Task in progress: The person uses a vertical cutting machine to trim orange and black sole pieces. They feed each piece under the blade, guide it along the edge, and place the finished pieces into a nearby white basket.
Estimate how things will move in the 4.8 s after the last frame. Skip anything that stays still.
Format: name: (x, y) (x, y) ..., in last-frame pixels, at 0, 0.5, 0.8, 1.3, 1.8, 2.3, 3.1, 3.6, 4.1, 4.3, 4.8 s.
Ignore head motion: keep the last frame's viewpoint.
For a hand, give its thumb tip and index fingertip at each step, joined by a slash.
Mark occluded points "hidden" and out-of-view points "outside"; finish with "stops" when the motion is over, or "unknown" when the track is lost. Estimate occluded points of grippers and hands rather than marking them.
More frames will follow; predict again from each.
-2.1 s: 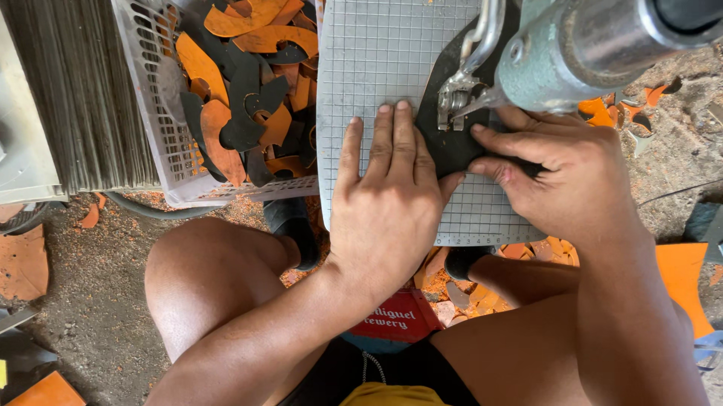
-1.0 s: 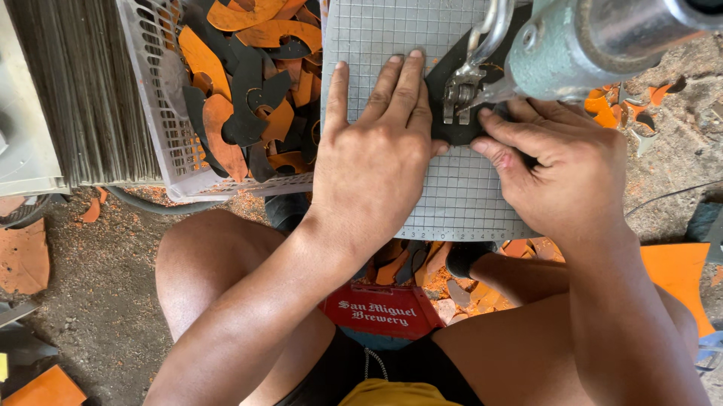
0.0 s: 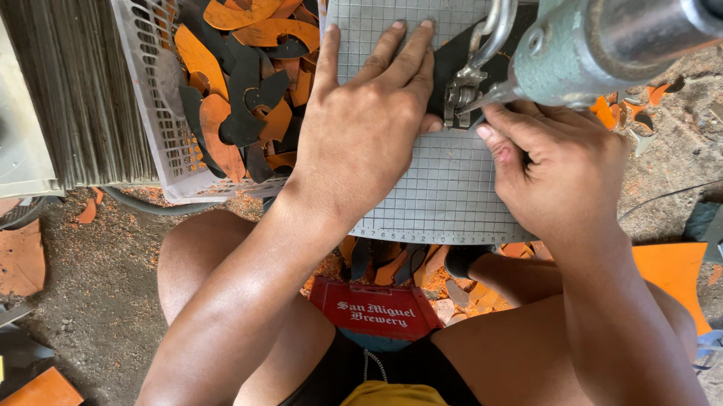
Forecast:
black curved sole piece: (468, 61) (465, 50) (445, 25) (256, 17) (265, 39) stops
brown sole piece with orange edge: hidden hidden hidden hidden hidden hidden (435, 156) (438, 139) (442, 137) stops
left hand: (428, 125)/(426, 55) (428, 111)/(430, 41) (408, 65)/(467, 6) (260, 34)/(230, 9) (263, 83)/(231, 67) (287, 95)/(249, 82) (386, 187)/(385, 139) (385, 157)/(387, 109) (392, 165)/(391, 118) (399, 173)/(395, 123) (414, 178)/(403, 140)
right hand: (488, 127)/(487, 107) (484, 119)/(488, 114) (481, 111)/(485, 106) (621, 119)/(637, 108) (409, 203)/(412, 191) (410, 269)/(402, 259) (509, 202)/(492, 180) (503, 182)/(487, 166) (518, 160)/(505, 159) (526, 153)/(514, 144) (515, 144)/(539, 97)

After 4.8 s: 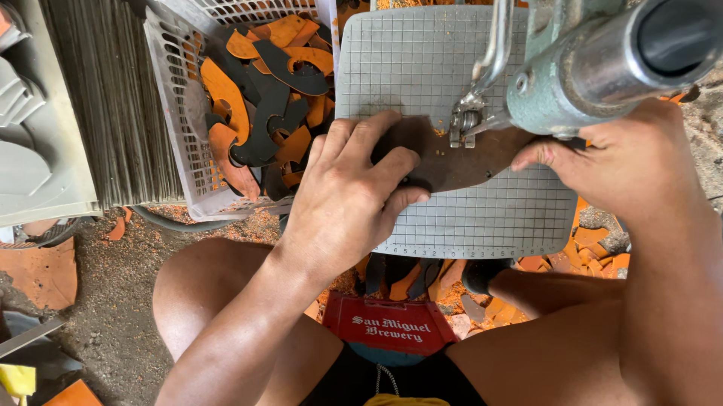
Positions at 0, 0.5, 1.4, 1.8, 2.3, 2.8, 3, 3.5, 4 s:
brown sole piece with orange edge: (450, 157) (450, 155) (455, 153) (456, 155) (462, 152) (461, 145) (461, 139) (457, 129) (454, 125)
left hand: (423, 198)/(411, 163) (430, 197)/(416, 163) (453, 206)/(421, 162) (413, 225)/(413, 153) (431, 225)/(422, 166) (448, 222)/(425, 168) (459, 220)/(431, 167) (481, 212)/(443, 168) (491, 201)/(448, 163)
right hand: (519, 164)/(540, 120) (516, 132)/(544, 100) (554, 69)/(560, 55) (481, 181)/(500, 146) (484, 167)/(501, 136) (488, 150)/(495, 126) (487, 144)/(493, 124) (492, 134)/(487, 108) (487, 123)/(488, 87)

